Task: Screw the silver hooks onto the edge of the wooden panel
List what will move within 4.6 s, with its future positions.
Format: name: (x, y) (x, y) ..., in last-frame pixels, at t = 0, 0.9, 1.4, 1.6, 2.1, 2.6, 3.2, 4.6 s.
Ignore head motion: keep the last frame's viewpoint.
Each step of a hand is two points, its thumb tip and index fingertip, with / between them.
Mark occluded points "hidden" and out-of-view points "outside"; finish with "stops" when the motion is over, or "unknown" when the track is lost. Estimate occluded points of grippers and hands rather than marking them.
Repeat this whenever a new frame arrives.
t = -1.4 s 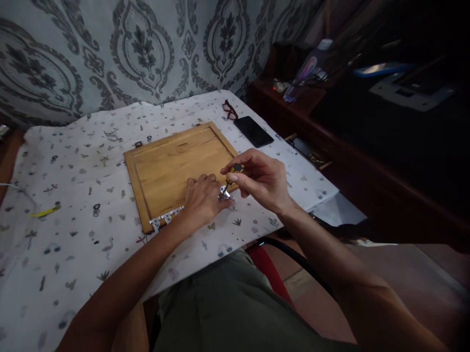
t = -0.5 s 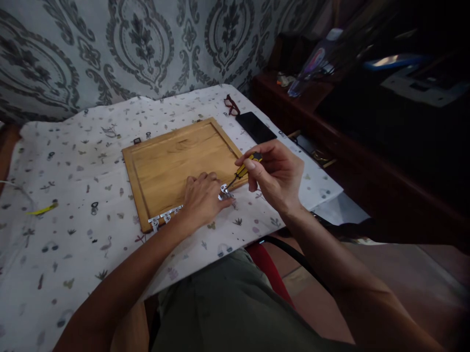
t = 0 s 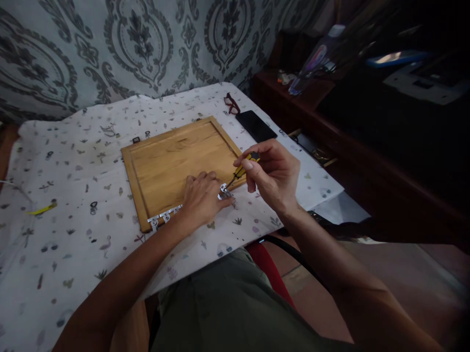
right hand: (242, 159)/(246, 157) (246, 164)/(240, 152) (247, 166)/(242, 158) (245, 168)/(233, 158) (244, 167)/(240, 162) (242, 169)/(242, 157) (240, 173)/(233, 162) (246, 161)/(241, 153)

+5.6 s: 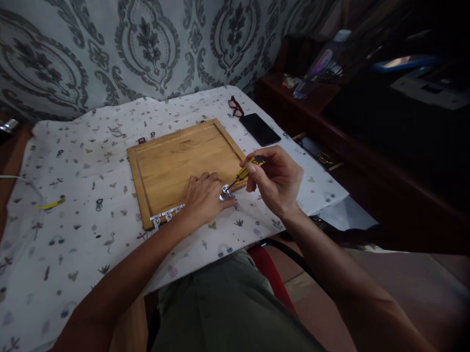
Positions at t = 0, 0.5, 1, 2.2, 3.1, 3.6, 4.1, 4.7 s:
yellow and black screwdriver: (245, 171) (233, 175) (250, 169) (246, 168) (235, 169) (239, 172) stops
left hand: (235, 200)/(222, 196) (234, 198)/(223, 193) (235, 201)/(222, 196) (235, 201)/(222, 195) (236, 200)/(224, 193) (236, 200)/(224, 191) (235, 200)/(229, 186) (235, 200)/(224, 192)
right hand: (243, 164)/(249, 160) (236, 171)/(236, 167) (258, 159)/(255, 159) (240, 173)/(239, 149) (228, 179)/(231, 162) (235, 179)/(229, 165) (227, 178)/(238, 169) (228, 175)/(240, 168)

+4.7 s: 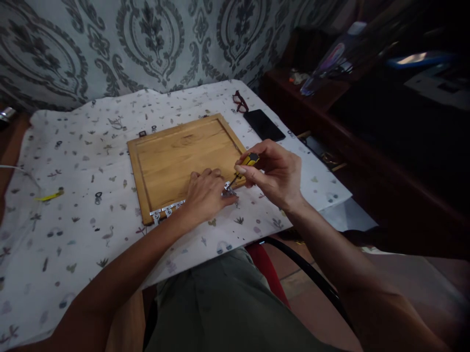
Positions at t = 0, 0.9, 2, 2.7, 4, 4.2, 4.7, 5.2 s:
right hand: (231, 171)/(245, 165) (237, 164)/(246, 158) (231, 170)/(247, 168) (236, 163)/(249, 161) (232, 165)/(239, 160) (235, 167)/(234, 162) (231, 164)/(244, 166) (239, 164)/(251, 166)

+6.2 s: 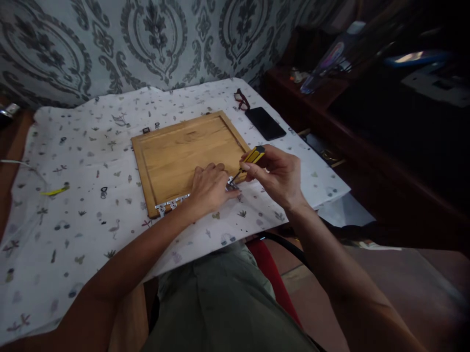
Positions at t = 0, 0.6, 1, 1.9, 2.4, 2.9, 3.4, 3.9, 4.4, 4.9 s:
yellow and black screwdriver: (249, 161) (245, 164) (241, 160) (236, 162) (262, 158) (258, 160) (257, 159) (260, 161) (258, 162) (256, 162)
right hand: (236, 167)/(243, 163) (230, 170)/(237, 169) (224, 168)/(237, 168) (222, 169)/(231, 169) (248, 158)/(254, 159) (245, 162)/(251, 161) (241, 162)/(249, 157) (253, 167)/(251, 157) (254, 169)/(250, 158) (252, 168)/(250, 152)

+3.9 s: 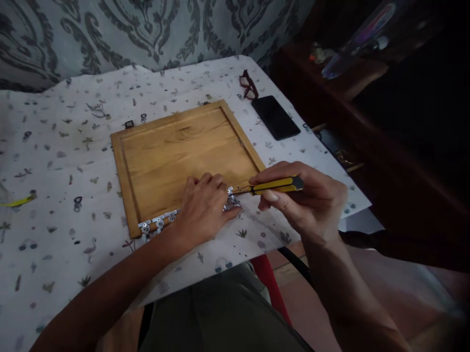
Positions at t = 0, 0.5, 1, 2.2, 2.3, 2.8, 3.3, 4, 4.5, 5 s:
yellow and black screwdriver: (269, 186) (267, 189) (263, 186) (274, 182) (271, 183) (266, 176) (257, 168) (256, 185) (254, 188) (253, 191)
right hand: (258, 192)/(256, 179) (260, 197)/(256, 180) (257, 193)/(256, 171) (271, 179)/(266, 175) (267, 180)/(263, 176) (265, 172)/(261, 169) (261, 167)/(254, 163) (241, 187)/(233, 175) (239, 190)/(230, 178) (237, 191)/(229, 179)

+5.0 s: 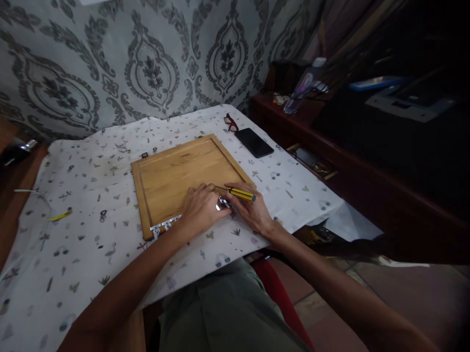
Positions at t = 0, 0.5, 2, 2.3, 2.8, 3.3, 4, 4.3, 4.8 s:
yellow and black screwdriver: (239, 194) (235, 194) (208, 195) (210, 198) stops
left hand: (229, 208)/(218, 204) (235, 202)/(237, 185) (230, 207)/(213, 201) (231, 206)/(215, 201) (231, 207)/(217, 204) (232, 207)/(217, 202) (230, 214)/(216, 205) stops
right hand: (226, 194)/(221, 187) (226, 194)/(222, 191) (229, 191)/(222, 186) (229, 191)/(222, 185) (233, 191)/(226, 182) (231, 206)/(222, 189) (231, 206)/(224, 195) (233, 203)/(223, 200) (235, 202)/(222, 199)

